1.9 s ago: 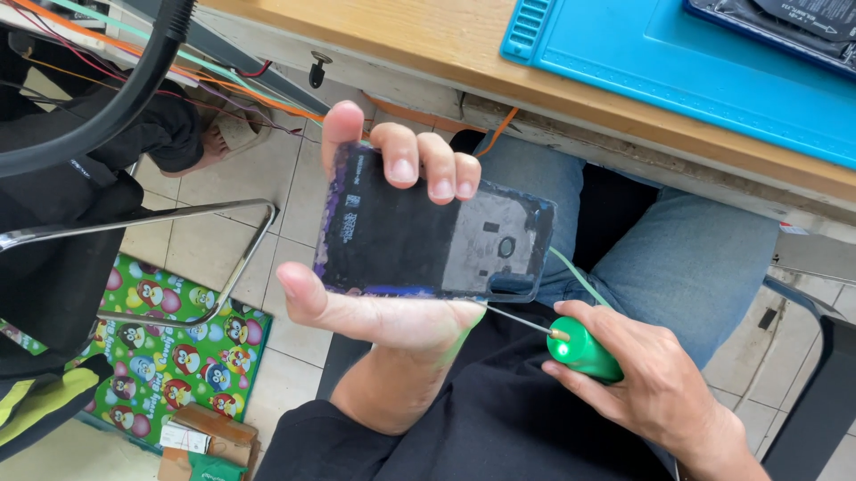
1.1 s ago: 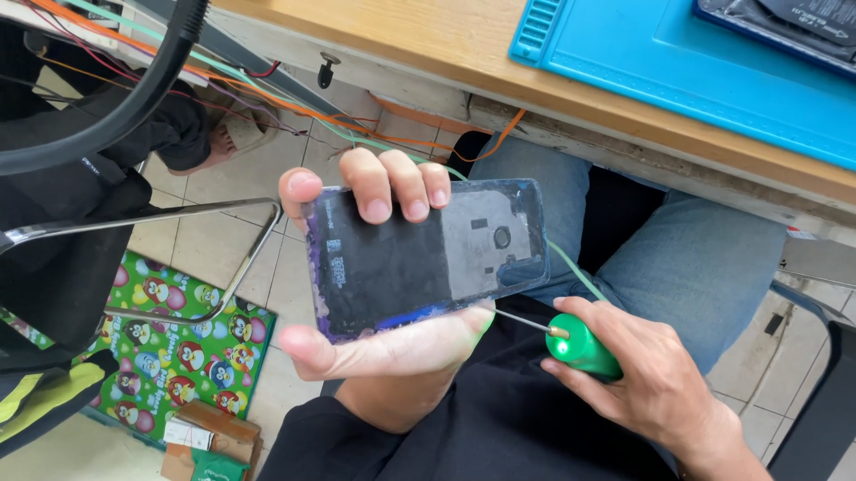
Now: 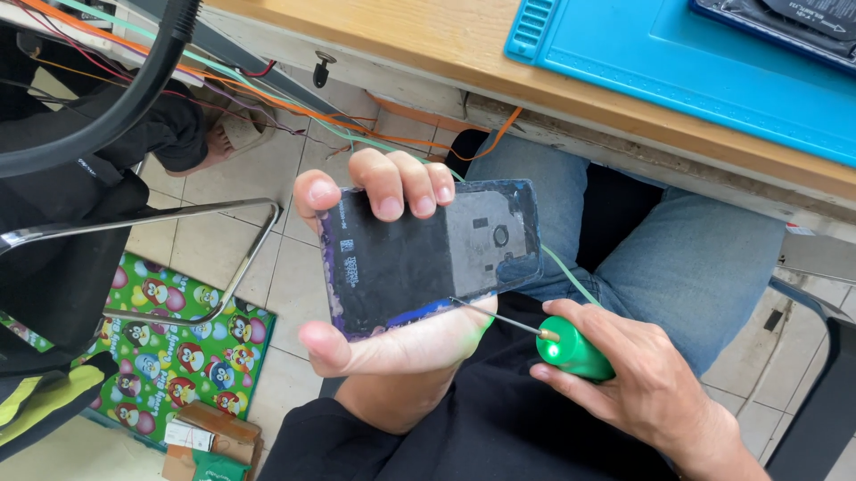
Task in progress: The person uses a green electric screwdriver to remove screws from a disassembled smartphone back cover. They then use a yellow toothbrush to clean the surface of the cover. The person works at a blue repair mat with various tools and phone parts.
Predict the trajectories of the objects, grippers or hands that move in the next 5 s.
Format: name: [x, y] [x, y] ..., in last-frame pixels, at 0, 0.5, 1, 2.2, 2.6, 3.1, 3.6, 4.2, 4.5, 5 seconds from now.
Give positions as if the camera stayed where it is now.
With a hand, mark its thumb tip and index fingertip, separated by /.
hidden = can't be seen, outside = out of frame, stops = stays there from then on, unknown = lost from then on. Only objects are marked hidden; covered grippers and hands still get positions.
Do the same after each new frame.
black smartphone back cover: [431, 254] [437, 257] [444, 255] [437, 253] [424, 242] [419, 246] [427, 254] [432, 248] [450, 239] [445, 242]
green electric screwdriver: [572, 349] [569, 354] [567, 356] [568, 366] [547, 363] [544, 376] [573, 363] [562, 371] [518, 392] [551, 377]
left hand: [309, 337]/[337, 209] [317, 339]/[347, 209] [326, 332]/[365, 206] [273, 277]/[371, 247] [281, 253]/[362, 297] [290, 263]/[364, 299] [290, 279]/[365, 312] [309, 259]/[376, 297] [346, 249]/[406, 290] [319, 236]/[389, 281]
right hand: [535, 378]/[552, 308] [531, 382]/[544, 312] [530, 386]/[542, 316] [533, 396]/[545, 320] [516, 394]/[522, 329] [513, 408]/[518, 340] [539, 389]/[543, 324] [528, 403]/[532, 336] [490, 418]/[490, 355] [519, 409]/[522, 340]

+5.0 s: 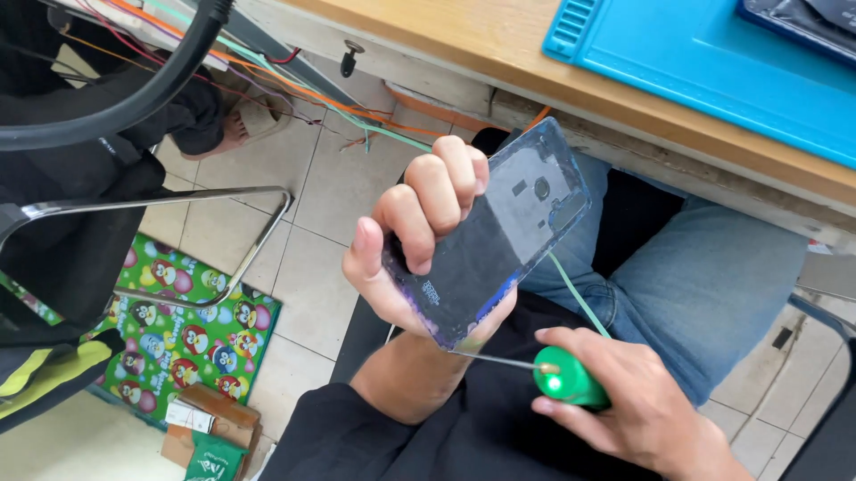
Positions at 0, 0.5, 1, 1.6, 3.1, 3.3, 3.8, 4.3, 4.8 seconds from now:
black smartphone back cover: [488, 232] [489, 229] [480, 230] [493, 230] [563, 157] [488, 138] [467, 143] [478, 137] [442, 151]
green electric screwdriver: [570, 378] [569, 372] [587, 359] [578, 366] outside [632, 329] [606, 358] [600, 357] [587, 360]
left hand: [363, 219]/[427, 269] [378, 202]/[432, 257] [377, 198]/[428, 248] [391, 198]/[440, 250] [538, 172]/[616, 112] [453, 159]/[512, 67] [436, 178]/[481, 83] [451, 172]/[509, 84] [400, 209]/[458, 87]
right hand: [535, 408]/[542, 339] [535, 400]/[543, 334] [551, 386]/[556, 323] [543, 393]/[550, 330] [753, 261]/[832, 208] [605, 351]/[623, 289] [571, 382]/[580, 317] [564, 378]/[577, 314] [551, 382]/[562, 319]

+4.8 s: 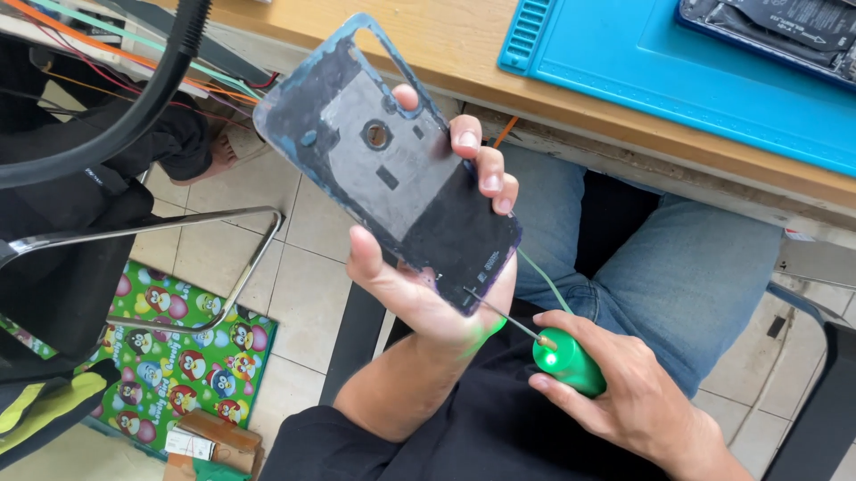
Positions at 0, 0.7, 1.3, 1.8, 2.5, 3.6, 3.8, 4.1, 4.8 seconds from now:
black smartphone back cover: [397, 168] [401, 185] [411, 181] [456, 167] [472, 165] [527, 183] [516, 183] [497, 176] [457, 246]
green electric screwdriver: [567, 361] [543, 356] [545, 353] [571, 349] [582, 354] [613, 338] [609, 343] [600, 348] [594, 271]
left hand: [358, 227]/[410, 107] [371, 251]/[411, 128] [376, 243]/[428, 123] [392, 204]/[504, 110] [408, 191]/[517, 112] [458, 200]/[573, 184] [452, 196]/[564, 180] [434, 190]/[543, 136] [424, 332]/[530, 205]
right hand: [535, 385]/[541, 322] [512, 382]/[518, 319] [513, 376]/[519, 315] [535, 376]/[547, 306] [548, 376]/[557, 309] [576, 361]/[589, 291] [574, 365]/[586, 296] [564, 370]/[573, 304] [552, 282]/[577, 232]

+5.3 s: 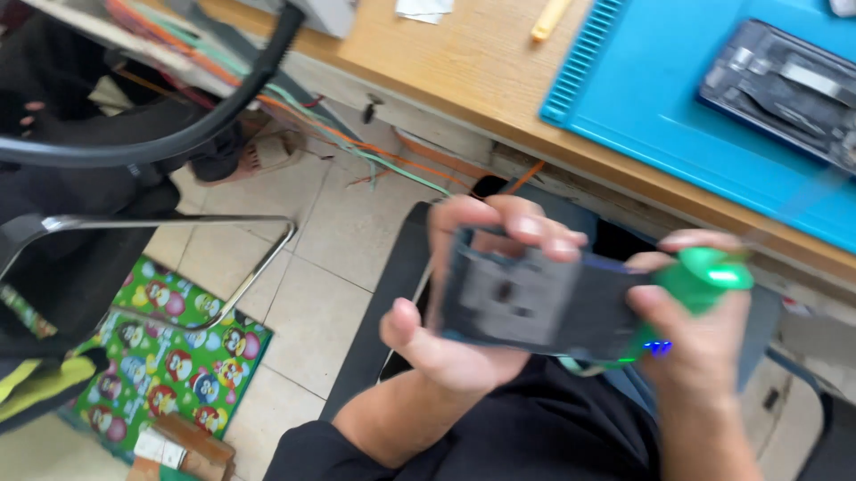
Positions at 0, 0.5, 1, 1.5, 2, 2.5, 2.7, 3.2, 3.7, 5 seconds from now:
black smartphone back cover: [538, 297] [659, 342] [526, 308] [499, 277] stops
green electric screwdriver: [687, 289] [765, 264] [712, 341] [679, 358] [682, 359] [674, 368] [685, 363] [678, 375] [672, 380] [661, 393]
left hand: [402, 302]/[487, 225] [644, 372]/[693, 346] [524, 281]/[538, 203] [495, 256]/[501, 186] [489, 251]/[495, 180] [491, 249]/[494, 179] [495, 254]/[505, 187] stops
right hand: [640, 291]/[678, 249] [717, 285]/[737, 223] [666, 365]/[688, 289] [641, 380]/[657, 317] [642, 380]/[660, 315] [639, 392]/[653, 324] [646, 379]/[663, 322] [643, 393]/[658, 331] [639, 400]/[652, 336] [633, 420]/[643, 349]

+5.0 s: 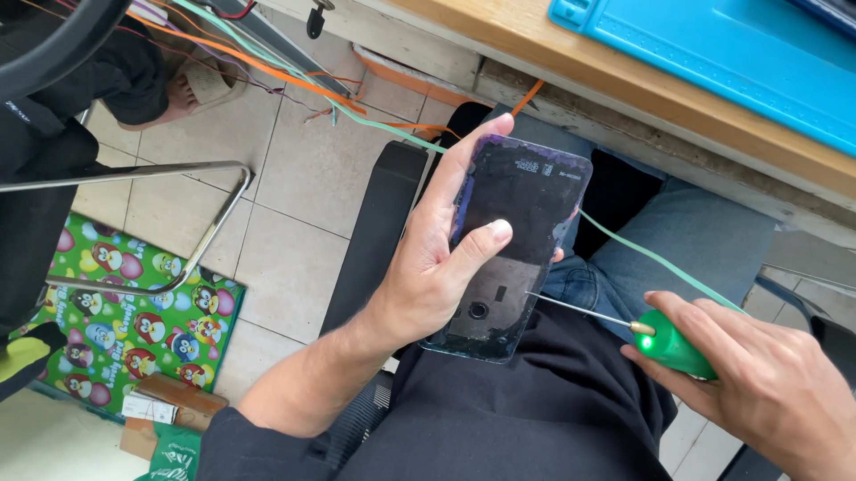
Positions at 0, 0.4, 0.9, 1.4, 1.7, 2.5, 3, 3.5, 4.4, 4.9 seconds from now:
black smartphone back cover: [507, 247] [510, 244] [500, 238] [495, 230] [490, 225] [488, 227] [488, 224] [491, 225] [500, 239] [488, 223]
green electric screwdriver: [671, 345] [660, 354] [665, 345] [652, 358] [640, 368] [646, 367] [639, 370] [634, 372] [670, 336] [651, 340]
left hand: [510, 222]/[509, 123] [513, 219]/[506, 119] [503, 211]/[497, 112] [500, 202]/[486, 103] [492, 196]/[477, 97] [491, 194]/[476, 101] [492, 194]/[474, 101] [495, 195]/[482, 103] [503, 208]/[500, 119] [490, 186]/[478, 92]
right hand: [639, 371]/[654, 300] [630, 379]/[642, 313] [633, 372]/[647, 300] [623, 382]/[632, 318] [615, 390]/[617, 326] [622, 392]/[626, 327] [612, 391]/[620, 331] [607, 388]/[615, 332] [637, 360]/[652, 295] [621, 360]/[627, 302]

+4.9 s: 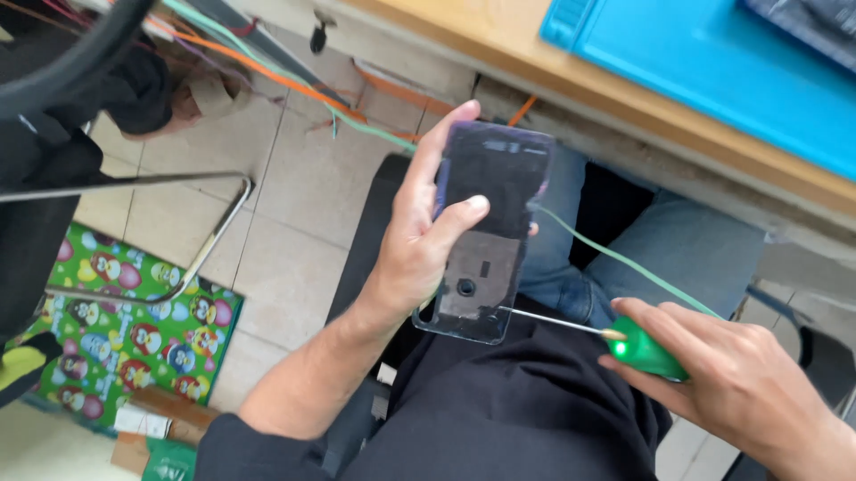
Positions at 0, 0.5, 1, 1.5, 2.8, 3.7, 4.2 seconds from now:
black smartphone back cover: [484, 232] [450, 208] [416, 190] [348, 183] [338, 196] [188, 192] [146, 280]
green electric screwdriver: [645, 349] outside outside stops
yellow toothbrush: hidden outside outside outside [404, 269] [374, 304] [447, 188]
left hand: [486, 197]/[474, 109] [446, 170]/[420, 100] [404, 152]/[386, 113] [342, 157]/[302, 78] [264, 148]/[336, 69] [51, 200]/[38, 111] [129, 275]/[17, 252]
right hand: [615, 368]/[620, 311] outside outside outside [482, 254]/[416, 253] [435, 285]/[398, 268] [463, 228]/[451, 197]

